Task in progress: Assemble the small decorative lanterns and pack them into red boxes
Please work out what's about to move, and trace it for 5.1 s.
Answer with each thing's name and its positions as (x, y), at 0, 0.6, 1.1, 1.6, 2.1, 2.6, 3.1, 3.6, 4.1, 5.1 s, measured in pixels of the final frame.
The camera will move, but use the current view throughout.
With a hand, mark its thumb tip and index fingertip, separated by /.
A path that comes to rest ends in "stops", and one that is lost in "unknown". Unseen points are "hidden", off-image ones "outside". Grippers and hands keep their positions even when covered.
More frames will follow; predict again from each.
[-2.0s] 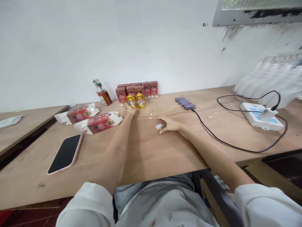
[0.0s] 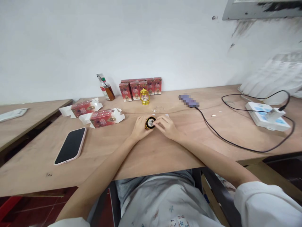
small gold lantern: (150, 123) (151, 124) (150, 120) (152, 125) (152, 126) (152, 124) (150, 120) (145, 115) (143, 115) (151, 118)
left hand: (154, 127)/(153, 117) (154, 125)/(153, 118) (153, 125)/(151, 112) (154, 129)/(157, 117) (155, 131)/(157, 117) (155, 130)/(157, 118) (151, 126)/(151, 114) (150, 122)/(155, 118) (148, 120)/(149, 111) (151, 125)/(150, 112)
right hand: (154, 124)/(153, 126) (152, 123)/(154, 127) (159, 117)/(159, 120) (155, 126)/(154, 127) (156, 128)/(154, 129) (155, 127)/(153, 128) (164, 116)/(163, 117) (155, 122)/(151, 123) (155, 121)/(155, 120) (161, 117)/(158, 118)

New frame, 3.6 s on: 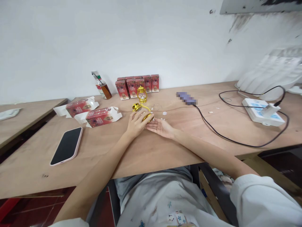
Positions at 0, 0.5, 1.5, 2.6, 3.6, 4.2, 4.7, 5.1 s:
small gold lantern: (143, 113) (140, 113) (148, 116) (150, 120) (149, 118) (149, 118) (151, 120) (152, 121)
left hand: (147, 120)/(153, 116) (145, 118)/(146, 109) (149, 123)/(147, 110) (151, 126)/(151, 113) (149, 124)/(148, 111) (149, 125)/(149, 112) (151, 127)/(152, 114) (152, 127)/(153, 115)
right hand: (153, 120)/(149, 121) (153, 119)/(153, 118) (158, 115)/(156, 116) (153, 122)/(152, 121) (164, 119)/(163, 119) (165, 116)/(165, 117) (154, 118)/(154, 120) (154, 121)/(152, 124)

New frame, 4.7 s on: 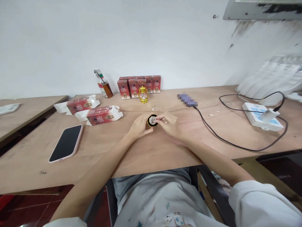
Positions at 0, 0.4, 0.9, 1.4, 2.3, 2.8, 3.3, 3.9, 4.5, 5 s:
small white battery cover: (165, 114) (165, 114) (165, 114) (165, 114) (165, 114) (164, 115) (157, 116) (154, 121) (155, 124) (154, 122)
right hand: (155, 119)/(155, 120) (155, 122)/(152, 124) (154, 122)/(151, 124) (152, 122)/(155, 121) (168, 113)/(166, 108) (166, 115)/(164, 113) (159, 114)/(157, 113) (154, 120)/(155, 121) (152, 122)/(155, 119) (154, 123)/(153, 118)

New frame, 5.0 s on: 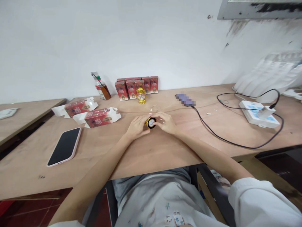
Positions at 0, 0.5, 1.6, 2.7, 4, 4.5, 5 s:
small gold lantern: (151, 122) (151, 121) (147, 118) (142, 114) (145, 118) (141, 118) (141, 119)
small white battery cover: (152, 122) (153, 122) (149, 119) (143, 114) (148, 118) (148, 118) hidden
left hand: (149, 127)/(151, 115) (149, 127)/(151, 117) (148, 123)/(147, 114) (143, 119)/(140, 112) (147, 123)/(146, 113) (148, 122)/(147, 114) (147, 123)/(148, 115)
right hand: (152, 123)/(151, 118) (154, 122)/(151, 117) (157, 112)/(155, 107) (150, 114)/(151, 114) (150, 121)/(151, 121) (151, 121)/(152, 121) (152, 122)/(151, 122)

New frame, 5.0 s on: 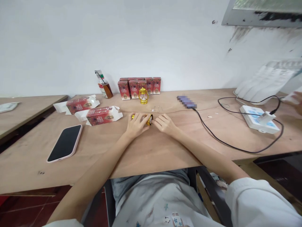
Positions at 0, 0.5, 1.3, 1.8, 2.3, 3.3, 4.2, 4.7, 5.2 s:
small gold lantern: (143, 119) (144, 119) (144, 120) (142, 115) (135, 113) stops
left hand: (148, 123)/(150, 116) (149, 123)/(150, 115) (149, 124)/(153, 118) (146, 120)/(139, 105) (127, 109)/(128, 110) (127, 113)/(128, 113) (127, 113)/(128, 113) (127, 113)/(128, 113) (129, 113)/(130, 113)
right hand: (154, 122)/(152, 122) (155, 122)/(154, 122) (155, 123)/(154, 125) (155, 122)/(156, 118) (162, 116)/(162, 115) (157, 107)/(157, 107) (162, 104)/(159, 102) (169, 116)/(164, 116) (165, 122)/(158, 114)

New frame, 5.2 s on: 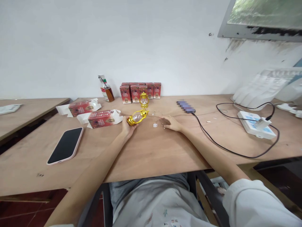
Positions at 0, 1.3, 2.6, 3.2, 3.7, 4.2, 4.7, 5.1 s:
small gold lantern: (137, 117) (145, 123) (146, 122) (145, 122) (145, 122) (149, 120) (150, 118) (150, 114)
left hand: (130, 117)/(131, 116) (138, 118)/(139, 119) (138, 117)/(140, 119) (137, 117)/(141, 119) (136, 116)/(139, 119) (147, 122)/(143, 117) (150, 125)/(146, 119) (149, 122)/(145, 120)
right hand: (165, 126)/(159, 118) (155, 131)/(153, 118) (155, 129)/(154, 118) (155, 129)/(154, 119) (155, 130)/(154, 120) (160, 125)/(156, 115) (155, 132)/(145, 128) (169, 112)/(166, 109)

